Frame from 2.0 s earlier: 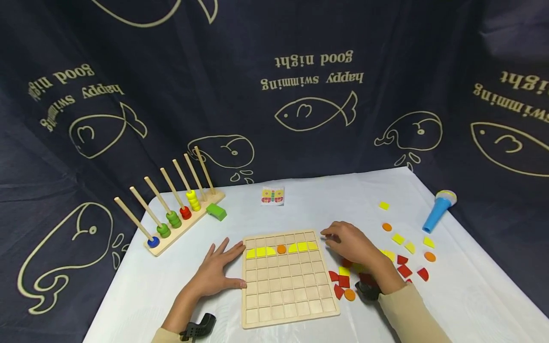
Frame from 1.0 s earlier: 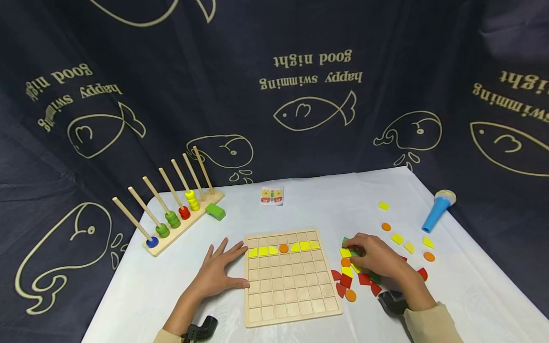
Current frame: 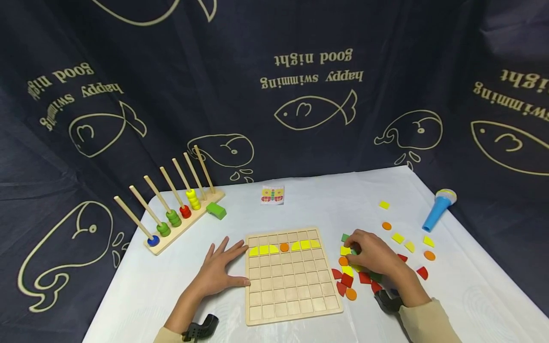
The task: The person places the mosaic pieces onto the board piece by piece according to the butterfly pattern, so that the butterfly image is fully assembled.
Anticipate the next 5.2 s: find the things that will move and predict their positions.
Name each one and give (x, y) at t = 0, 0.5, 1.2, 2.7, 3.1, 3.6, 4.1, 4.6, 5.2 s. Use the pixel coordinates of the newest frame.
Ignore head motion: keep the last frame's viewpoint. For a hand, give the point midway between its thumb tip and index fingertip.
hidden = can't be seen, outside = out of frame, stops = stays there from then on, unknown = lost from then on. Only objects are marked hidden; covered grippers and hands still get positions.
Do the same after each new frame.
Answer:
yellow square tile: (346, 251) (327, 247) (291, 248) (253, 261) stops
right hand: (348, 255) (328, 251) (292, 252) (257, 264) (272, 263) (299, 269) (337, 260) (344, 264) (345, 262)

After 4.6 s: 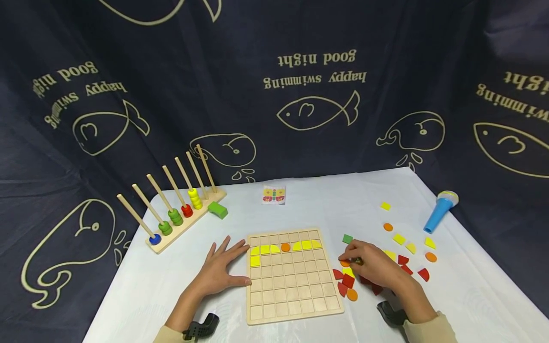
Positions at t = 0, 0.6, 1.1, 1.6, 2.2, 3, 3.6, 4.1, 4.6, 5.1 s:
orange round tile: (345, 262) (344, 258) (343, 257) (321, 251) (304, 250) (278, 253) (265, 259) stops
right hand: (346, 265) (346, 263) (345, 262) (323, 255) (307, 254) (280, 257) (268, 263) (282, 259) (313, 261) (340, 273)

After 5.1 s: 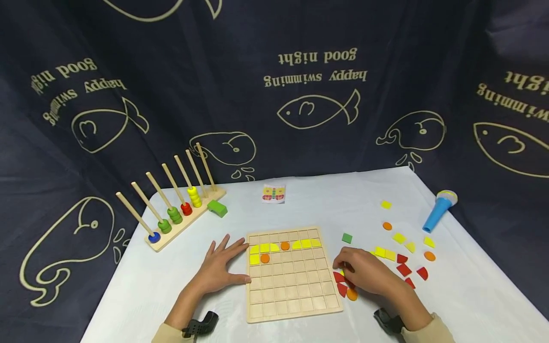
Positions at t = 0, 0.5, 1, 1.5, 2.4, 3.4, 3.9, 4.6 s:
yellow square tile: (342, 272) (351, 273) (339, 267) (318, 259) (295, 254) (276, 258) stops
right hand: (339, 271) (351, 277) (339, 271) (318, 261) (294, 255) (275, 259) (281, 258) (327, 247)

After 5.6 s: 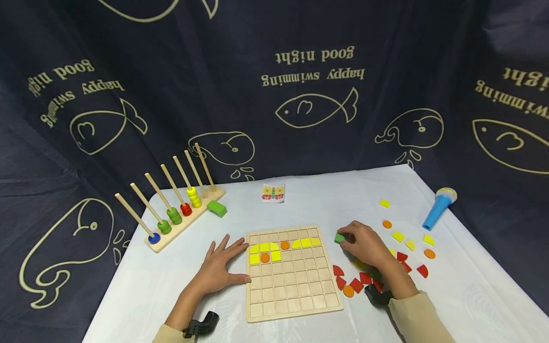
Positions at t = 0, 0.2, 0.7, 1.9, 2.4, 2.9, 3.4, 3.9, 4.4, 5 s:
green square tile: (340, 238) (330, 238) (310, 242) (286, 255) stops
yellow square tile: (359, 264) hidden hidden hidden hidden hidden (364, 264) (362, 261) (348, 260) (320, 253)
right hand: (341, 239) (331, 240) (312, 244) (290, 256) (315, 254) (342, 258) (361, 268) (364, 264) (348, 263) (320, 255)

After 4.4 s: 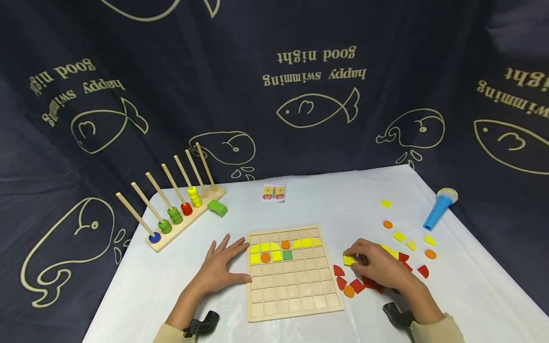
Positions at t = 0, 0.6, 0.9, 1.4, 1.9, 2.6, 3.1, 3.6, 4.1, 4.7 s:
yellow square tile: (349, 260) (321, 253) (311, 251) (298, 254) stops
orange round tile: (349, 291) (349, 291) (349, 291) (349, 291) (349, 291) (349, 291) (349, 290) (352, 282) (345, 268) (326, 254)
right hand: (349, 263) (321, 255) (311, 253) (300, 255) (302, 256) (336, 268) (349, 293) (349, 287) (343, 272) (324, 257)

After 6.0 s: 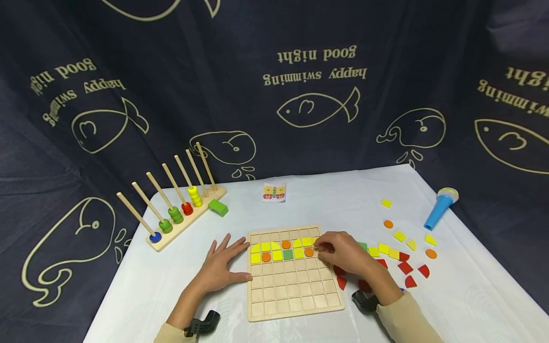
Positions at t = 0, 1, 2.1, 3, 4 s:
yellow square tile: (374, 252) (374, 252) (366, 250) (322, 249) (319, 249)
right hand: (319, 253) (379, 249) (365, 254) (322, 253) (321, 251)

